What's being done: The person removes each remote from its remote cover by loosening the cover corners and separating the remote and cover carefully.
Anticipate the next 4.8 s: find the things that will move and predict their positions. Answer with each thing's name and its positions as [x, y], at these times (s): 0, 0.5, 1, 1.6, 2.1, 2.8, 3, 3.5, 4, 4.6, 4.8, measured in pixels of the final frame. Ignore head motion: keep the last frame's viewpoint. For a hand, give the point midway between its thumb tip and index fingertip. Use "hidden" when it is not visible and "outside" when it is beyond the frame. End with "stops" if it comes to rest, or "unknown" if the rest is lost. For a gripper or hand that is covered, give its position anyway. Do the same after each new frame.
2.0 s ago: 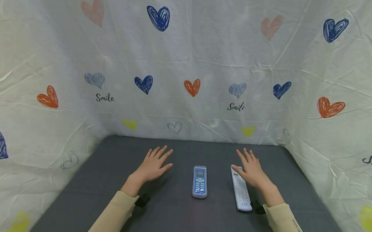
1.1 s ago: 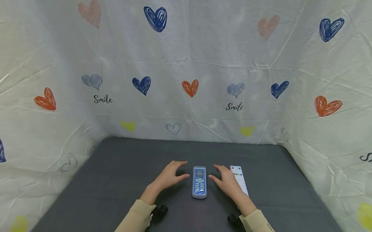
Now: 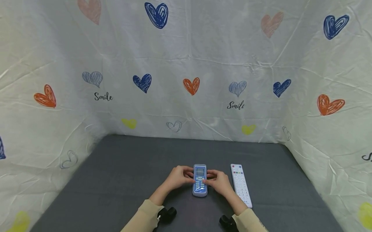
small blue and white remote: [200, 180] [201, 178] [201, 174] [201, 169] [200, 167] [202, 167] [199, 169] [198, 172] [198, 176] [198, 179] [198, 181]
short translucent remote cover: [200, 180] [201, 179] [201, 174] [201, 169] [200, 167] [202, 167] [199, 169] [198, 172] [198, 176] [198, 179] [198, 181]
left hand: [184, 173] [184, 171] [186, 169] [184, 165] [184, 163] [184, 165] [183, 165] [181, 165] [182, 167] [182, 171] [182, 173]
right hand: [193, 173] [194, 172] [195, 169] [195, 165] [195, 162] [197, 162] [195, 164] [194, 168] [193, 170] [191, 173] [191, 175]

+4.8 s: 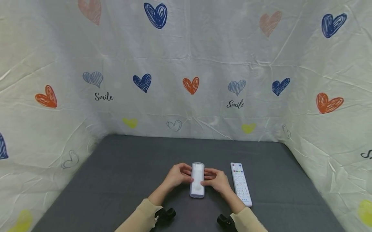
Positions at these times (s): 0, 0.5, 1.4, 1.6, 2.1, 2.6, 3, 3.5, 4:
left hand: [182, 172] [182, 173] [181, 169] [182, 166] [183, 166] [184, 165] [186, 161] stops
right hand: [191, 173] [191, 175] [191, 175] [192, 175] [192, 175] [192, 174] [194, 171] [195, 165] [195, 161]

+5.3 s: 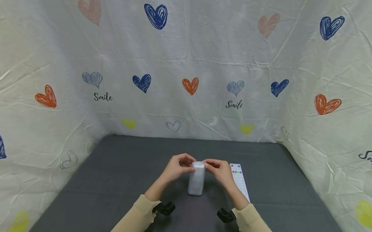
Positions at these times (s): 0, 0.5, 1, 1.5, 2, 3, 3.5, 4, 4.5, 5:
right hand: [193, 162] [192, 161] [192, 161] [192, 159] [191, 157] [192, 161] [193, 164] [193, 165] [193, 168] [193, 169]

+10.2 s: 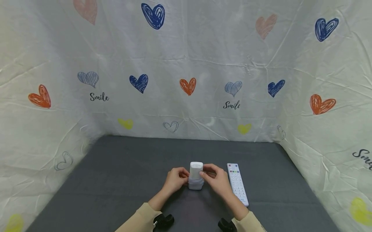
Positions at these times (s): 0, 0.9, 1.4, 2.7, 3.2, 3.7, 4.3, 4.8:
short translucent remote cover: [196, 183] [195, 182] [194, 182] [193, 183] [194, 184] [192, 181] [187, 173] [184, 169]
left hand: [178, 175] [179, 175] [178, 174] [176, 178] [176, 180] [175, 177] [171, 169] [168, 165]

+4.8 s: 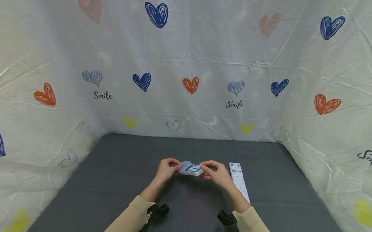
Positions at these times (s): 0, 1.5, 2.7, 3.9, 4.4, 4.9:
short translucent remote cover: [186, 168] [184, 165] [182, 164] [180, 163] [183, 160] [182, 160]
left hand: [170, 164] [173, 157] [169, 156] stops
right hand: [190, 164] [185, 173] [185, 173] [184, 172] stops

